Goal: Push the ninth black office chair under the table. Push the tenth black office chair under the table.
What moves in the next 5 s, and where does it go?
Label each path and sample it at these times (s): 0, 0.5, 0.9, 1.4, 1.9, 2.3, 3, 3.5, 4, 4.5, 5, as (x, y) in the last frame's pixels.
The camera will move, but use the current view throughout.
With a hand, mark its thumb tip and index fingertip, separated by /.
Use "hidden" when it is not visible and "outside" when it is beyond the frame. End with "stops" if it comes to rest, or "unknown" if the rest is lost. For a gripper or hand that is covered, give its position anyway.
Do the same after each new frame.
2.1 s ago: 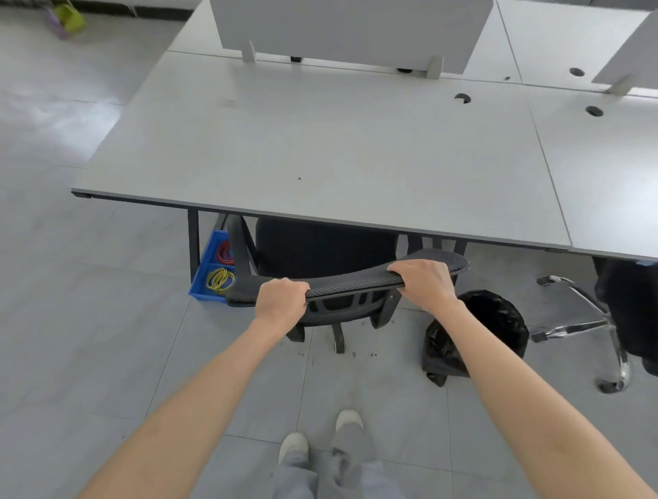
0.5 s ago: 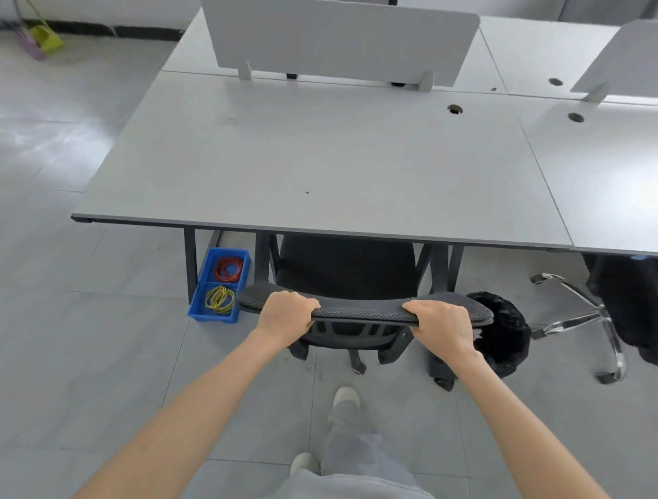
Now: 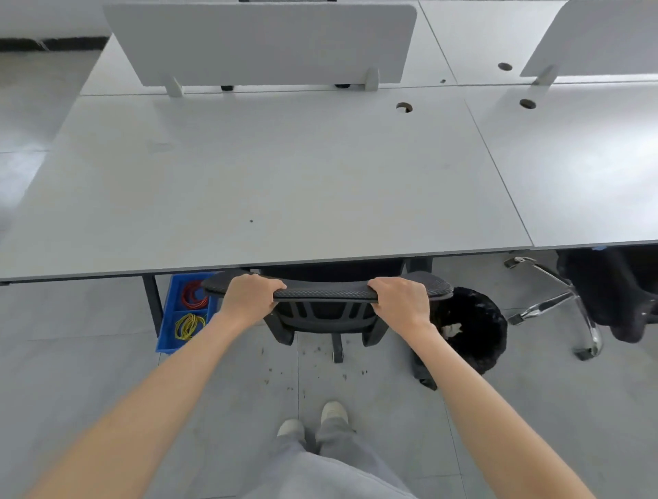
black office chair with black base: (329, 303) (337, 299) (339, 295) (403, 285) stops
black office chair with chrome base: (607, 288) (607, 288) (607, 288) (607, 288) (607, 288) (607, 288) (607, 288) (607, 288) (607, 288) (625, 293) (618, 286)
left hand: (278, 292)/(287, 280) (307, 289)/(309, 273) (310, 294)/(316, 284) (359, 395)/(373, 401) outside outside outside outside outside outside outside
right hand: (374, 301)/(372, 291) (393, 284)/(390, 267) (399, 291)/(396, 279) outside/(449, 482) outside outside outside outside outside outside outside

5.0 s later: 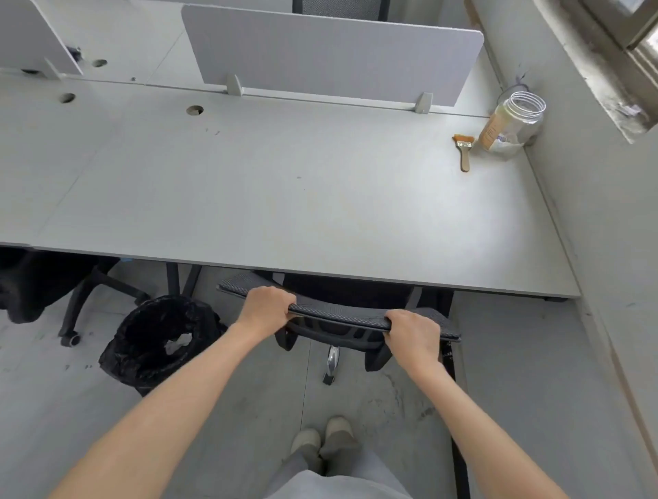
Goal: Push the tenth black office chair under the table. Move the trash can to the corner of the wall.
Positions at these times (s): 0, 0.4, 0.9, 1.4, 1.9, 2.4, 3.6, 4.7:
black office chair with chrome base: (339, 319) (331, 339) (334, 347) (338, 314) (340, 313) (352, 298) stops
trash can with black liner: (162, 343) (162, 343) (162, 343) (162, 343) (162, 343) (162, 343) (162, 343) (152, 353)
left hand: (296, 305)/(291, 304) (263, 403)/(264, 394) (264, 422)/(271, 411) (291, 306)/(289, 297) (278, 300)/(283, 290) (155, 467)/(160, 447) (40, 356)/(55, 349) (119, 356)/(115, 351)
right hand: (392, 326)/(390, 329) (404, 385)/(400, 379) (419, 400)/(408, 393) (394, 313)/(394, 304) (399, 316)/(389, 301) (264, 372)/(245, 367) (125, 369)/(131, 363) (166, 382)/(166, 380)

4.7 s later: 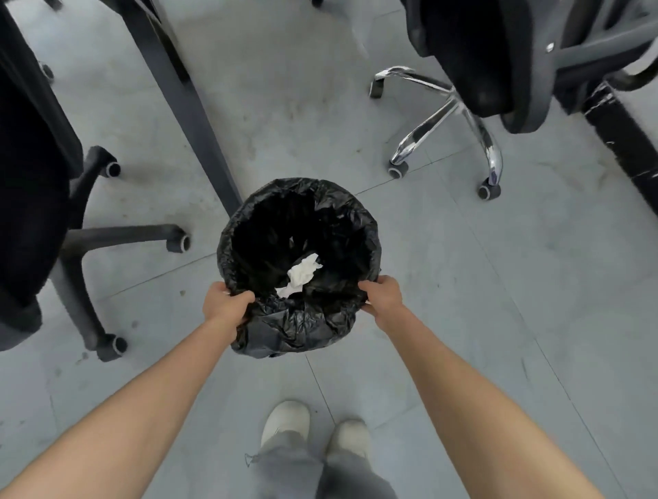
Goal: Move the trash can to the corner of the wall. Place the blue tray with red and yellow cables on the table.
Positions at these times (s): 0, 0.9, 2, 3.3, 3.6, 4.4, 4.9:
trash can with black liner: (299, 265) hidden hidden outside outside outside outside

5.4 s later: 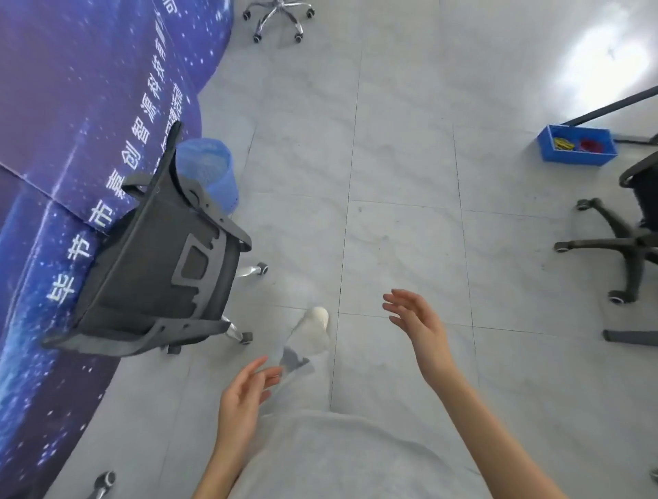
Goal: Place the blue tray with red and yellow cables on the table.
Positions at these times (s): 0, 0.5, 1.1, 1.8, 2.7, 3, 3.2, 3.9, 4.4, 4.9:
blue tray with red and yellow cables: (577, 145) (577, 145) (577, 145) (577, 145) (577, 145) (577, 145) (577, 145) (553, 150) (531, 158) (528, 165)
left hand: (262, 369)/(271, 353) (348, 87)/(357, 80) (414, 18)/(422, 15) outside (597, 3)/(601, 5) (563, 87)/(563, 93) (549, 115)/(553, 120) (524, 126)/(533, 134) (533, 125)/(536, 134) (546, 128)/(546, 129)
right hand: (397, 308)/(389, 294) (426, 194)/(426, 183) (504, 5)/outside outside (590, 35)/(594, 32) (554, 105)/(555, 106) (542, 128)/(544, 127) (530, 140)/(529, 138) (515, 156)/(510, 161) (525, 166)/(518, 164)

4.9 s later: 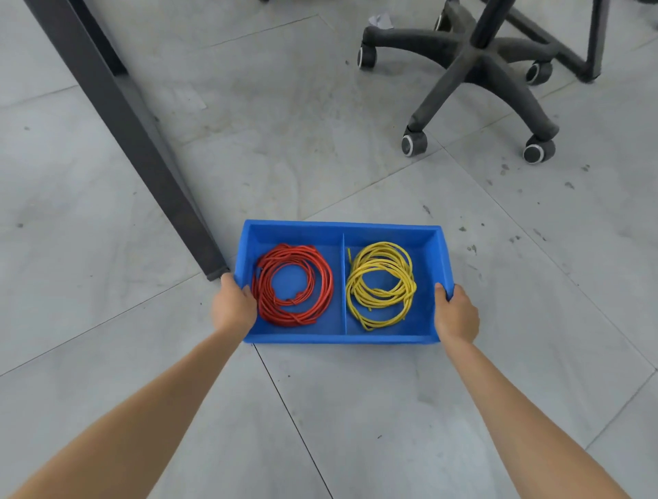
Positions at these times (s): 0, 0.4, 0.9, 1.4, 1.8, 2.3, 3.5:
blue tray with red and yellow cables: (343, 283) (358, 334) hidden hidden hidden hidden outside
left hand: (242, 288)/(240, 288) (243, 342)/(239, 339) unknown
right hand: (444, 284)/(446, 305) (478, 337)/(481, 361) unknown

